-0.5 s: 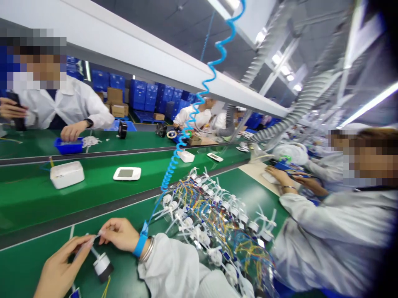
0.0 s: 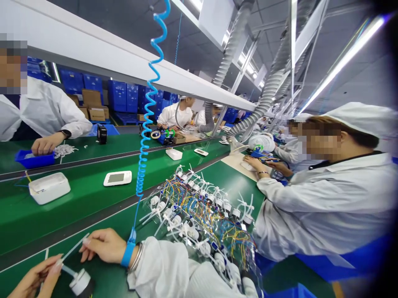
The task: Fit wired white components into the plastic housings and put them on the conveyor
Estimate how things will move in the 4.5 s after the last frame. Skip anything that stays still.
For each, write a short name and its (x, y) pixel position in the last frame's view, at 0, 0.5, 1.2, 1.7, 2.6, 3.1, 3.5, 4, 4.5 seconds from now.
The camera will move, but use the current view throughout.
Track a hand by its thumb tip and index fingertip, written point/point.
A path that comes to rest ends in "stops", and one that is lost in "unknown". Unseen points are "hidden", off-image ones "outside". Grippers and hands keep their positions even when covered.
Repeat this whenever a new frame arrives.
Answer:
white and black wired pump with tubing: (82, 284) (86, 283) (84, 288) (78, 295) stops
right hand: (83, 241)/(82, 251) (86, 232)/(84, 245) (79, 251)/(91, 259) (78, 250)/(92, 263) (84, 240)/(87, 253) (72, 261)/(76, 259) (72, 259)/(75, 265) (78, 251)/(78, 247) (79, 248)/(77, 249)

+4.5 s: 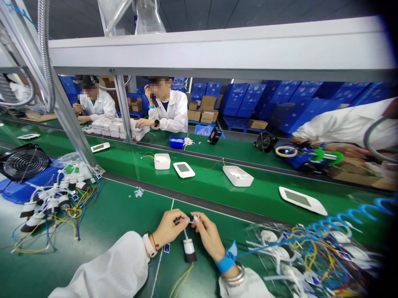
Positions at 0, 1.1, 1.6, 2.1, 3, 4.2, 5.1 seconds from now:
left hand: (188, 219)/(189, 224) (188, 219)/(189, 224) (188, 219)/(189, 222) (187, 219)/(189, 222) (186, 218)/(188, 219) (187, 219)/(186, 219) (185, 219)/(182, 216)
right hand: (195, 217)/(190, 215) (196, 216)/(191, 217) (196, 216)/(190, 218) (195, 216)/(190, 218) (200, 217)/(206, 235) (204, 215)/(200, 228) (200, 215)/(199, 227)

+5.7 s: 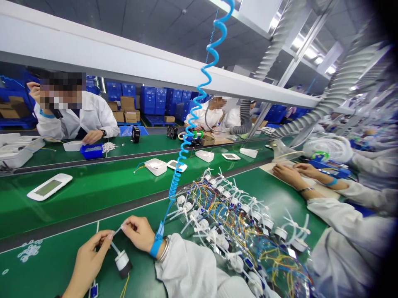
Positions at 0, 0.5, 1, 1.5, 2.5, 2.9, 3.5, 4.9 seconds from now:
right hand: (123, 226)/(122, 230) (123, 226)/(120, 230) (124, 223)/(123, 224) (125, 222)/(126, 235) (128, 217)/(125, 231) (129, 217)/(126, 230) (128, 217)/(127, 230) (130, 214)/(128, 228)

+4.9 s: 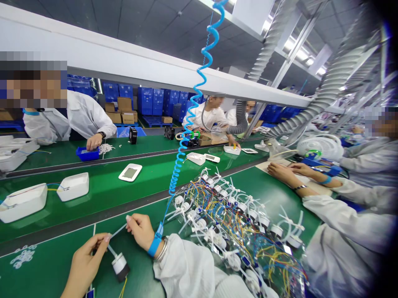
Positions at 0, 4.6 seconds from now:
right hand: (127, 216)/(125, 231) (120, 225)/(125, 240)

